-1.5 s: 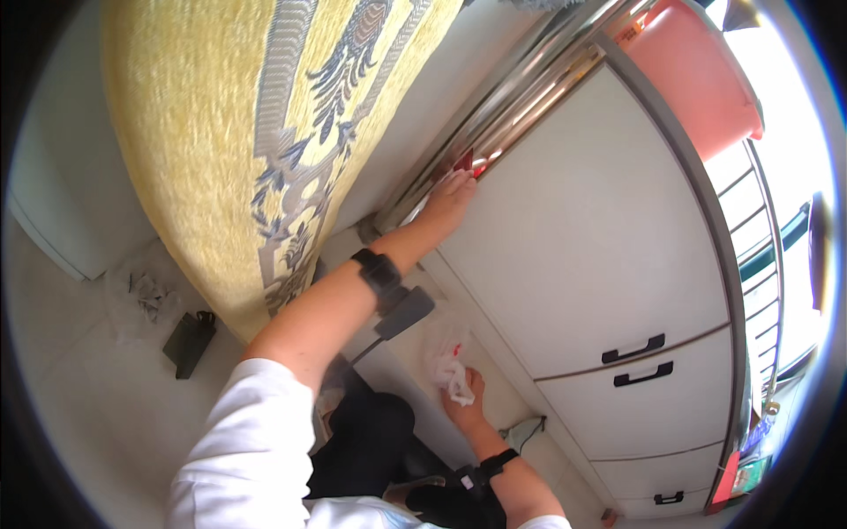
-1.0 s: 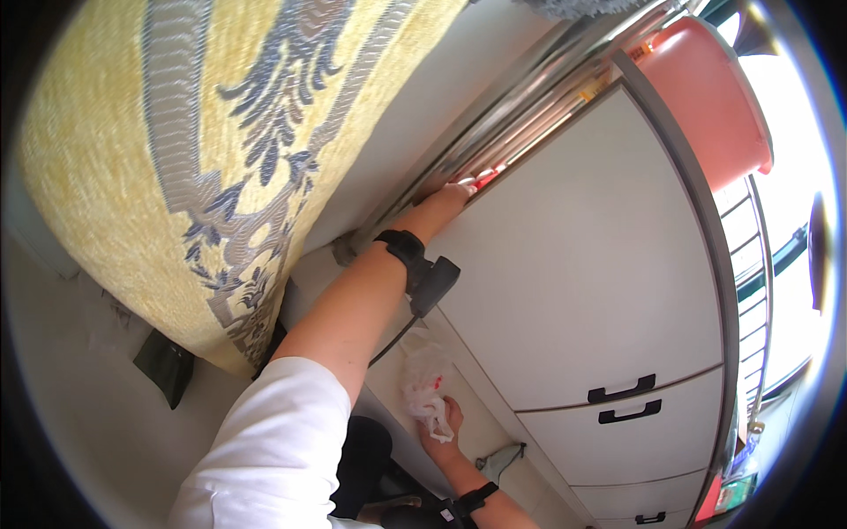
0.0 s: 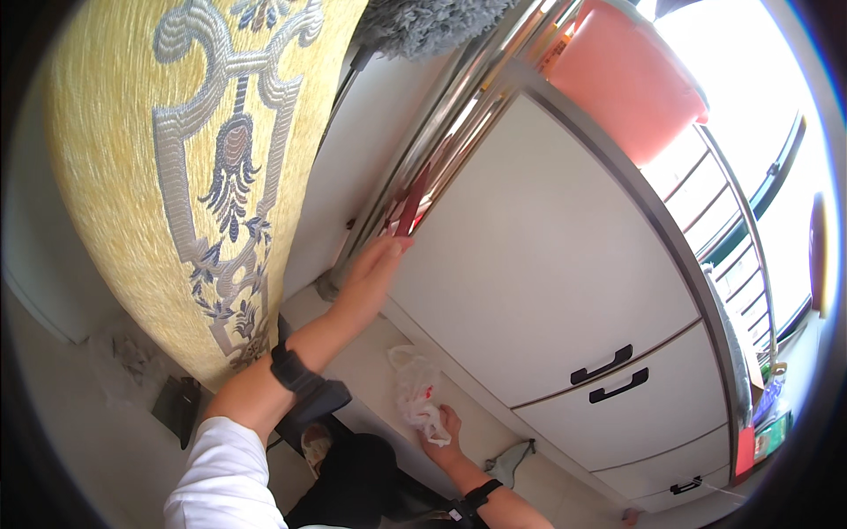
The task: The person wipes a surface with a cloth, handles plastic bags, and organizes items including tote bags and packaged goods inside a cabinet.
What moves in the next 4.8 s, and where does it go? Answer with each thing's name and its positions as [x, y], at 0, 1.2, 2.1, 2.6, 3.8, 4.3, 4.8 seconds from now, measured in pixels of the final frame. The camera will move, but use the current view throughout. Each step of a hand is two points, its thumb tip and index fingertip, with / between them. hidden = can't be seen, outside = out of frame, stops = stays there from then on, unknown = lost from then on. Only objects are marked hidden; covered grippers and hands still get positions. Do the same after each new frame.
red and white tote bag: [413, 205] [446, 133] [435, 157] [441, 158] [439, 150] [429, 157] [423, 148]
left hand: [397, 248]/[410, 249] [464, 162]/[465, 153] [407, 337]/[396, 317] [372, 182]/[374, 159] [391, 214]/[379, 175] [400, 212]/[374, 186] [389, 180]/[393, 190]
right hand: [421, 428]/[425, 414] [454, 382]/[467, 343] [436, 316]/[446, 294] [464, 217]/[450, 205] [393, 266]/[413, 236] [387, 301]/[407, 269] [404, 301]/[423, 270]

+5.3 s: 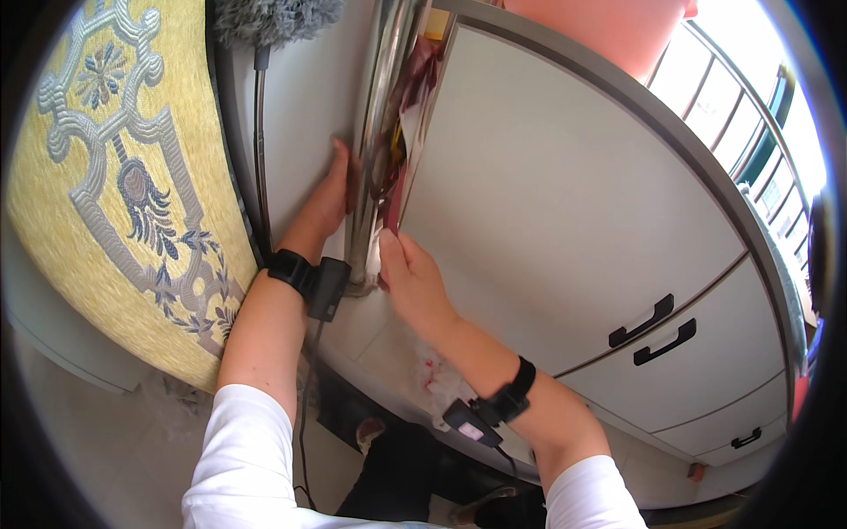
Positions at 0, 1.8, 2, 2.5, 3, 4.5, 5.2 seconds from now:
red and white tote bag: [408, 122] [242, 483] [209, 476] [172, 448] stops
translucent plastic bag with red print: [437, 377] [437, 377] [437, 377] [425, 354] [439, 352] [424, 349] [400, 357]
left hand: [335, 140]/[373, 159] [200, 510]/[204, 494] [176, 494]/[175, 479] [285, 467]/[281, 442] [405, 307]/[397, 281] [409, 323]/[393, 290] [388, 363]/[381, 348]
right hand: [383, 236]/[379, 254] [461, 386]/[463, 376] [463, 383]/[467, 372] [459, 384]/[471, 344] [453, 392]/[456, 365] [427, 390]/[428, 362] [513, 468]/[525, 445]

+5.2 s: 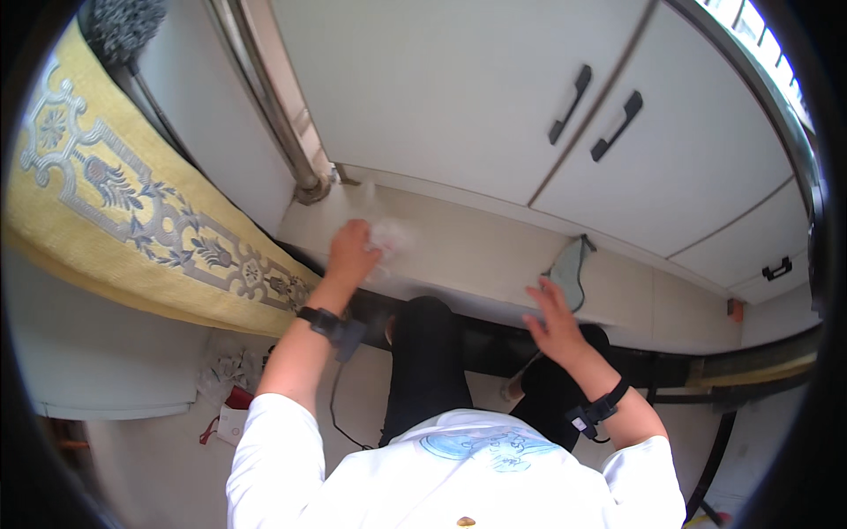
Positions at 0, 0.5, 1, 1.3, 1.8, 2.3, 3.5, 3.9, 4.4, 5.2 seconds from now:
translucent plastic bag with red print: [377, 235] [297, 261] [307, 281] [302, 283] [317, 331] [319, 257] [316, 217] [258, 131] [272, 118] [267, 119]
gray-green cleaning cloth: [569, 271] [567, 261] [598, 267] [549, 263] [343, 231] [452, 250] [591, 237] [589, 211] [582, 208] [591, 228]
left hand: [374, 248]/[362, 236] [298, 272]/[287, 260] [314, 292]/[299, 280] [307, 291]/[292, 281] [319, 342]/[306, 327] [318, 269]/[305, 255] [305, 223]/[295, 212] [239, 139]/[217, 144] [261, 108]/[244, 104] [252, 107]/[234, 96]
right hand: [529, 317]/[531, 289] [532, 278]/[550, 252] [572, 283]/[588, 263] [522, 282]/[539, 259] [336, 266]/[332, 236] [454, 291]/[446, 262] [614, 199]/[614, 203] [600, 168]/[611, 150] [592, 174]/[610, 150] [596, 190]/[612, 159]

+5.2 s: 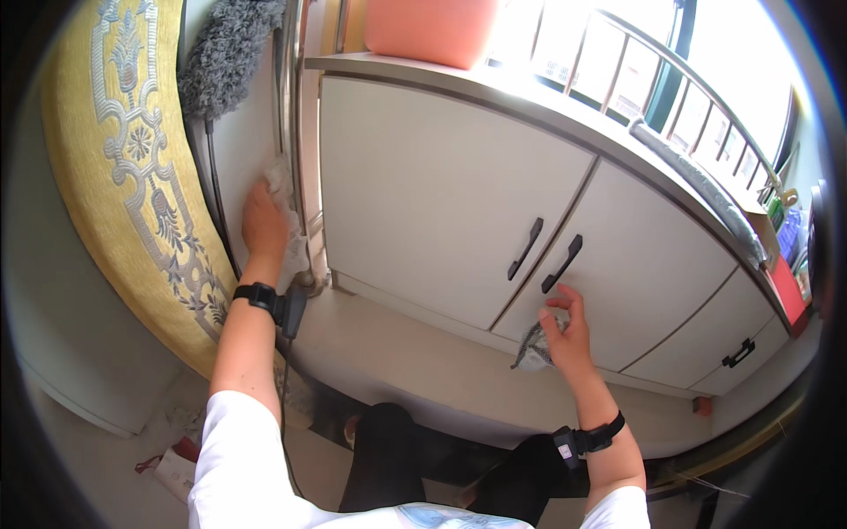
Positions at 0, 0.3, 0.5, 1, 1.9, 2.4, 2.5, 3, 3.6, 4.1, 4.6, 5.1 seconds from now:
translucent plastic bag with red print: [287, 212] [287, 200] [288, 230] [282, 231] [290, 221] [295, 227] [298, 232] [277, 240] stops
gray-green cleaning cloth: [539, 344] [543, 344] [543, 343] [548, 331] [540, 345] [534, 347] [536, 345] [550, 335] [563, 427] [642, 526] [660, 519] [682, 525]
white cabinet door with black handle: [622, 271] [622, 271] [622, 271] [622, 271] [622, 271] [622, 271] [622, 271] [635, 284] [638, 330] [701, 413] [705, 401] [698, 396]
white cabinet door with black handle: [439, 201] [439, 201] [439, 201] [439, 201] [439, 201] [439, 201] [439, 201] [439, 201] [439, 201] [439, 201] [457, 207] [457, 250]
left hand: [280, 197]/[268, 182] [302, 202]/[278, 186] [290, 180]/[271, 178] [287, 184]/[268, 179] [285, 173]/[282, 180] [282, 171]/[274, 174] [293, 167]/[282, 172] [329, 208]/[300, 181] [404, 337]/[396, 306] [495, 288]/[485, 256] [521, 241]/[510, 250] [499, 313]/[478, 310]
right hand: [547, 313]/[563, 288] [547, 318]/[565, 292] [553, 314]/[569, 288] [555, 295]/[571, 276] [551, 306]/[565, 287] [545, 314]/[556, 293] [549, 312]/[559, 293] [564, 289]/[574, 273] [580, 386]/[583, 382] [660, 510]/[679, 484] [680, 502]/[695, 488] [693, 523]/[709, 515]

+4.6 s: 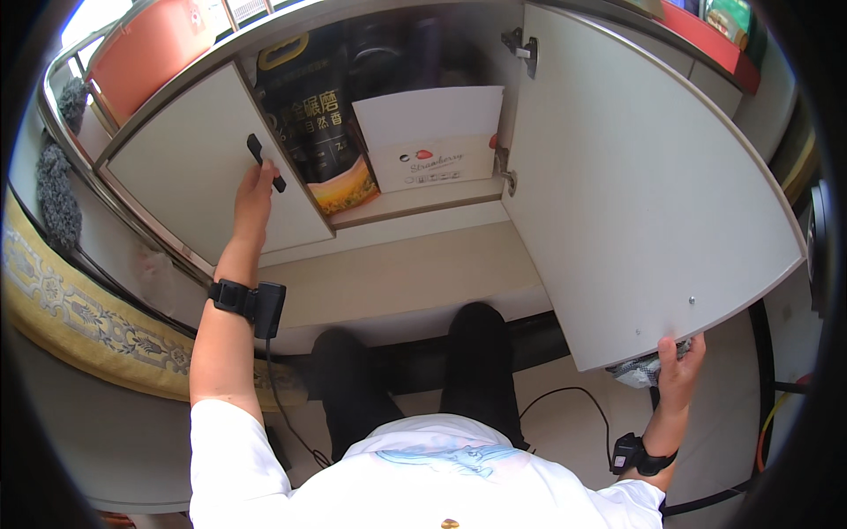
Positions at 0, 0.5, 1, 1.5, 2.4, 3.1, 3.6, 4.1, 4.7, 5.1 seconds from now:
gray-green cleaning cloth: [644, 370] [668, 386] [509, 325] [473, 255] [475, 243] stops
white cabinet door with black handle: [218, 172] [205, 210] [148, 287] [132, 301] [128, 306] stops
white shopping bag with red logo: hidden [227, 117] [227, 117] [227, 117] [227, 117] [229, 117] [200, 159] [241, 300] [309, 355] [306, 368]
left hand: [264, 160]/[275, 170] [238, 235]/[246, 239] [199, 360]/[164, 331] [142, 375]/[135, 374] [143, 293]/[144, 285] [223, 121]/[219, 109] [167, 187]/[158, 180] [173, 335]/[172, 334] [237, 396]/[229, 369] [235, 406]/[225, 377]
right hand: [662, 341]/[682, 313] [683, 384]/[713, 363] [519, 301]/[531, 287] [467, 230]/[477, 222] [462, 277]/[465, 248] [459, 281]/[464, 253] [457, 281]/[463, 252] [462, 279]/[464, 250] [370, 294]/[376, 280] [383, 328]/[377, 295]

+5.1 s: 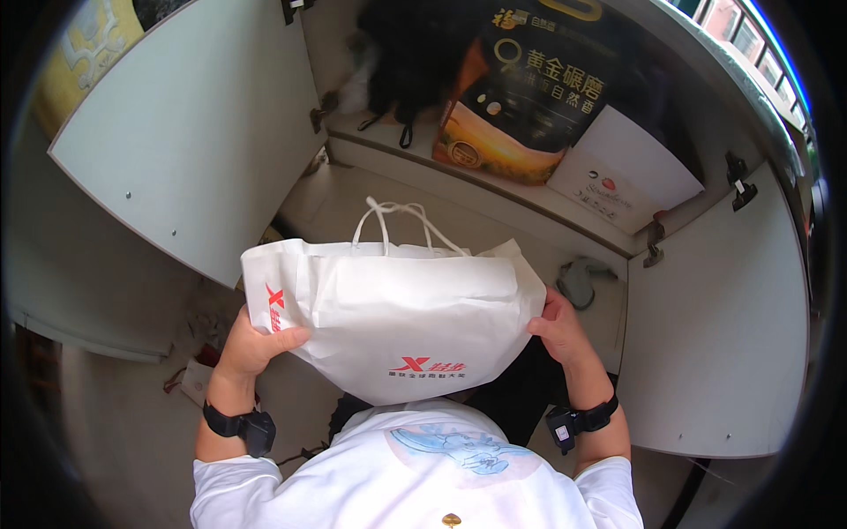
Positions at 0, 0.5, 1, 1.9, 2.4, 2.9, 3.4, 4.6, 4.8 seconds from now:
white shopping bag with red logo: [397, 317] [432, 326] [463, 332] [327, 333] [278, 387] [269, 392] hidden hidden [232, 365]
black backpack: [410, 60] [410, 60] [410, 60] [410, 60] [410, 60] [410, 60] [410, 60] [365, 59] [384, 174]
left hand: [304, 333]/[297, 286] [303, 311]/[299, 278] [376, 365]/[311, 203] [276, 389]/[262, 351] [265, 397]/[245, 388] [269, 377]/[256, 376] [388, 121]/[371, 103] [313, 96]/[314, 93] [300, 220]/[313, 210]
right hand: [524, 328]/[516, 286] [541, 332]/[547, 317] [549, 335]/[554, 336] [551, 334]/[555, 318] [524, 312]/[523, 300] [514, 282]/[518, 273] [504, 308]/[525, 287] [497, 304]/[519, 285] [479, 298]/[490, 282]

